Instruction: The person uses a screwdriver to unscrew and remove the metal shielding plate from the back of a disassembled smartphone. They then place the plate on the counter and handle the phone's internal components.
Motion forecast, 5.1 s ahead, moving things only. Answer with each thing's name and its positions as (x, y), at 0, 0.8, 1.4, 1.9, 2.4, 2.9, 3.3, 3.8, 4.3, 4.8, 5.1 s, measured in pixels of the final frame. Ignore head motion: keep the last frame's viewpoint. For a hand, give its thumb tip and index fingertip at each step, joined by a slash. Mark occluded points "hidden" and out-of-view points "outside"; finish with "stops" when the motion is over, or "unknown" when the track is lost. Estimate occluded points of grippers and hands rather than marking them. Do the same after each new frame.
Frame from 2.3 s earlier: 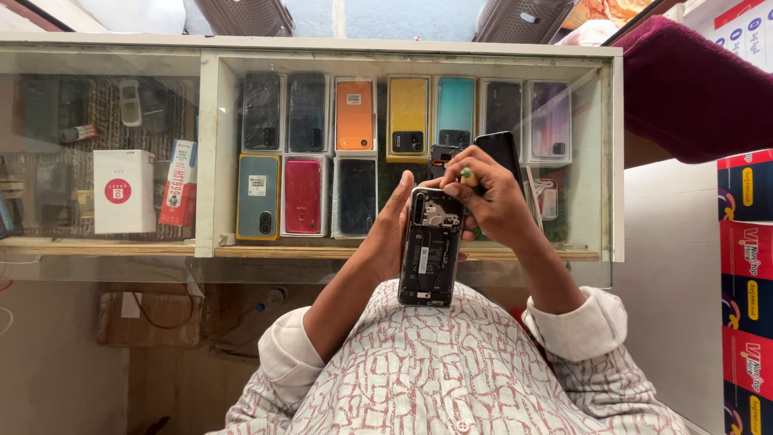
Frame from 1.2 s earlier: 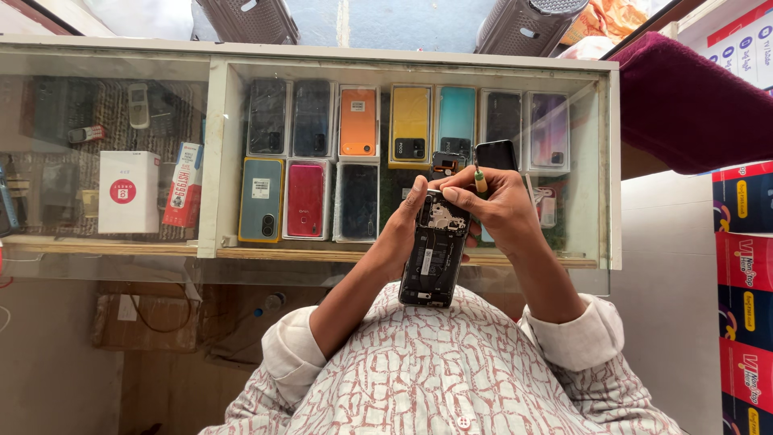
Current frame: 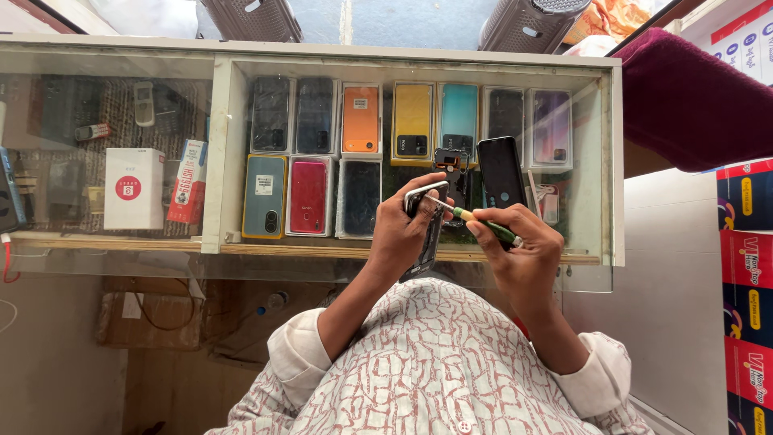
opened black smartphone: (426, 220) (425, 214) (423, 202) (423, 200) (425, 202) (424, 206) (422, 210) (424, 211) (423, 209) (418, 211) (398, 233)
green-handled screwdriver: (473, 219) (472, 218) (470, 212) (470, 210) (474, 209) (471, 210) (471, 215) (471, 216) (467, 217) (467, 216) (506, 189)
left hand: (440, 192)/(444, 176) (437, 196)/(438, 172) (435, 196)/(438, 173) (436, 195)/(435, 169) (438, 196)/(437, 170) (434, 202)/(434, 179) (433, 209)/(434, 188) (437, 208)/(435, 190) (436, 208)/(435, 190) (428, 206)/(433, 192) (378, 182)/(406, 174)
right hand: (474, 223)/(481, 214) (471, 221)/(478, 212) (468, 221)/(470, 207) (472, 208)/(480, 210) (479, 198)/(489, 209) (471, 202)/(478, 207) (469, 212)/(479, 210) (469, 214)/(477, 211) (464, 218)/(470, 213) (470, 215)/(469, 198) (504, 193)/(499, 175)

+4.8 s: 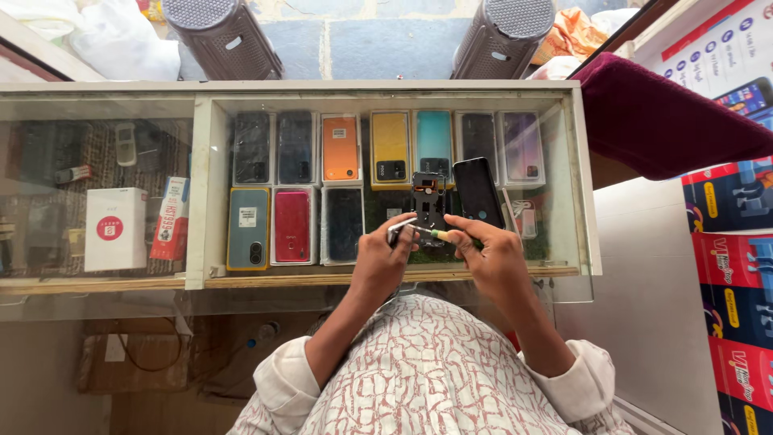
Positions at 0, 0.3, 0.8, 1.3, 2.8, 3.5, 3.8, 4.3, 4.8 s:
opened black smartphone: (401, 233) (383, 257) (392, 272) (389, 273) (419, 284) (412, 285) (412, 283) stops
green-handled screwdriver: (448, 236) (483, 208) (448, 221) (433, 210) (436, 258) (433, 238) (434, 237) (437, 229) (431, 244)
left hand: (410, 228)/(414, 214) (360, 209)/(386, 199) (359, 224)/(404, 219) (344, 225)/(404, 221) (380, 228)/(431, 247) (377, 228)/(426, 242) (376, 228)/(427, 243) (382, 226)/(433, 237) (374, 221)/(423, 240)
right hand: (451, 235)/(449, 218) (481, 211)/(476, 194) (428, 206)/(431, 200) (417, 198)/(419, 191) (420, 253)/(414, 242) (407, 246)/(413, 243) (409, 248)/(411, 243) (411, 243)/(418, 240) (409, 248)/(409, 238)

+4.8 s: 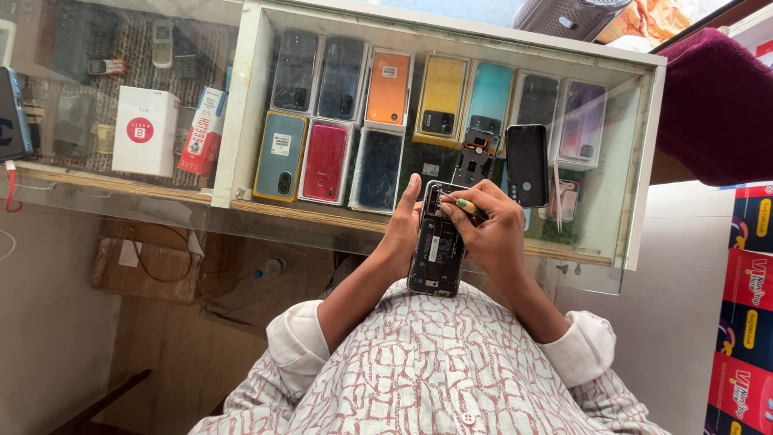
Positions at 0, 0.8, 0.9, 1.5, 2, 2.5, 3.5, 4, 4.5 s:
green-handled screwdriver: (469, 207) (452, 219) (449, 221) (468, 204) (469, 202) (456, 199) (468, 194) (489, 183) (481, 220)
left hand: (413, 172)/(459, 201) (413, 170)/(453, 197) (414, 170)/(454, 197) (422, 174)/(458, 194) (435, 209)/(454, 198) (436, 209)/(450, 202) (437, 210)/(457, 200) (456, 202)/(470, 195) (456, 202)/(461, 205)
right hand: (445, 206)/(447, 196) (443, 214)/(440, 197) (442, 214)/(441, 197) (453, 200)/(451, 191) (454, 204)/(451, 188) (453, 200)/(451, 190) (454, 190)/(455, 184) (495, 195)/(501, 177) (487, 229)/(490, 213)

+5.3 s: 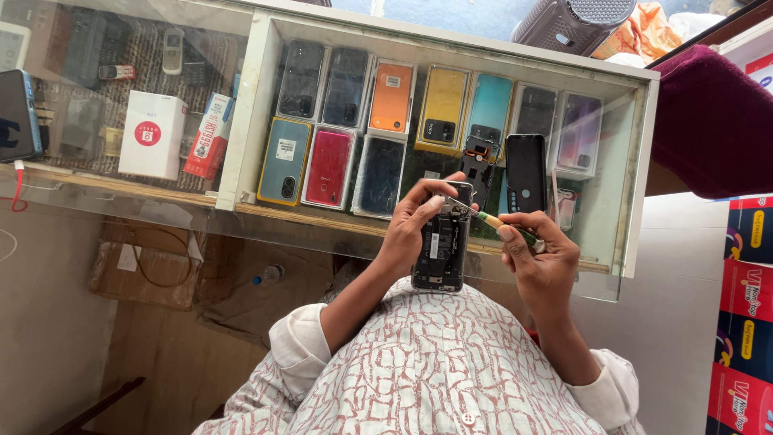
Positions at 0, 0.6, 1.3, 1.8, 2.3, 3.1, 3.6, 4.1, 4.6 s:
opened black smartphone: (442, 237) (443, 238) (438, 230) (440, 229) (440, 226) (437, 221) (439, 218) (449, 209) (448, 202)
green-handled screwdriver: (494, 222) (490, 222) (470, 228) (487, 219) (485, 212) (477, 211) (480, 208) (488, 198) (487, 192)
left hand: (438, 197)/(452, 192) (440, 194)/(455, 205) (399, 182)/(448, 180) (430, 185)/(445, 197) (441, 189)/(449, 198) (433, 185)/(448, 187) (432, 180)/(449, 180) (445, 173)/(461, 172) (445, 163)/(459, 164)
right hand: (504, 229)/(502, 221) (500, 229)/(498, 222) (476, 234)/(477, 222) (497, 222)/(492, 216) (496, 217)/(493, 210) (484, 218)/(488, 207) (483, 214)/(487, 203) (495, 204)/(498, 195) (494, 197)/(496, 189)

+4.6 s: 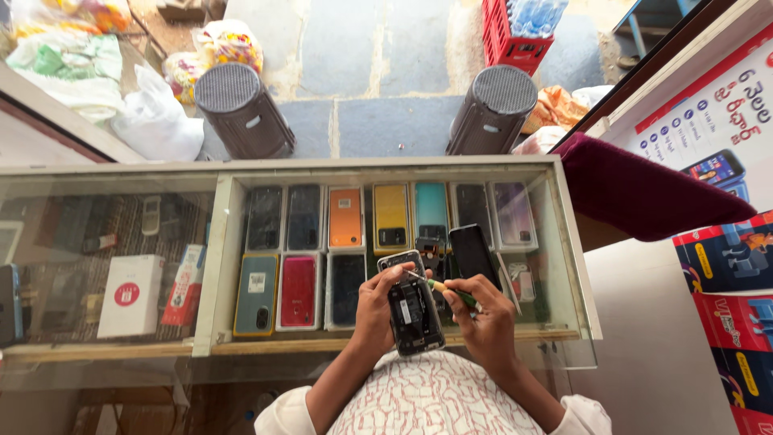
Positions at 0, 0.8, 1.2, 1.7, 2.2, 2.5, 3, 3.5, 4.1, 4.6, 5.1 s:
opened black smartphone: (411, 302) (413, 310) (413, 312) (418, 312) (414, 290) (420, 276) (419, 276) (417, 270) (410, 264) (407, 271) (406, 276)
green-handled screwdriver: (441, 288) (446, 289) (448, 291) (479, 283) (475, 281) (471, 277) (455, 282) (451, 282) (447, 283) stops
left hand: (399, 269)/(413, 265) (405, 275)/(419, 272) (387, 271)/(421, 271) (403, 283)/(422, 261) (413, 263)/(431, 267) (420, 253)/(436, 251) (422, 257)/(434, 251) (423, 258)/(434, 252) (418, 265)/(420, 256) (417, 274)/(419, 268) (415, 273)/(415, 278)
right hand: (448, 292)/(448, 283) (449, 293)/(451, 284) (452, 296)/(452, 291) (489, 288)/(483, 283) (485, 289)/(480, 281) (480, 288)/(482, 279) (460, 293)/(463, 280) (456, 292)/(458, 278) (447, 285)/(460, 282) (442, 283)/(455, 282) (442, 281)/(457, 285)

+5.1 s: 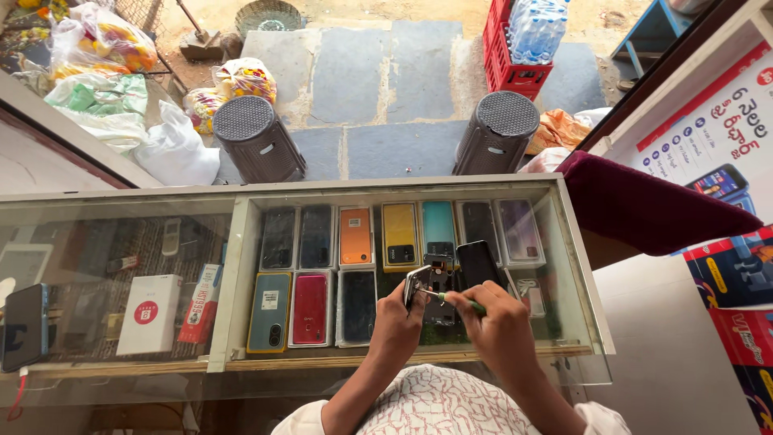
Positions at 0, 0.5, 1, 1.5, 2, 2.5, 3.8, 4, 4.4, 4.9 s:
opened black smartphone: (415, 291) (416, 294) (415, 296) (413, 297) (414, 300) (405, 329) (380, 354) (382, 360) (389, 360) (395, 352)
green-handled screwdriver: (452, 298) (451, 301) (449, 302) (449, 304) (448, 306) (480, 297) (474, 312) (461, 304) (439, 297) (456, 291)
left hand: (424, 289)/(425, 294) (423, 294)/(424, 299) (425, 295)/(424, 302) (421, 296)/(421, 304) (422, 300)/(422, 307) (409, 303)/(419, 305) (324, 318)/(386, 292) (328, 319)/(387, 294) (334, 315)/(403, 305) (348, 308)/(404, 301)
right hand: (450, 295)/(466, 299) (450, 299)/(466, 304) (449, 298)/(462, 301) (447, 303)/(452, 298) (446, 314)/(451, 297) (495, 301)/(486, 282) (453, 308)/(460, 305) (440, 294)/(445, 289) (425, 287)/(423, 282) (432, 284)/(435, 291)

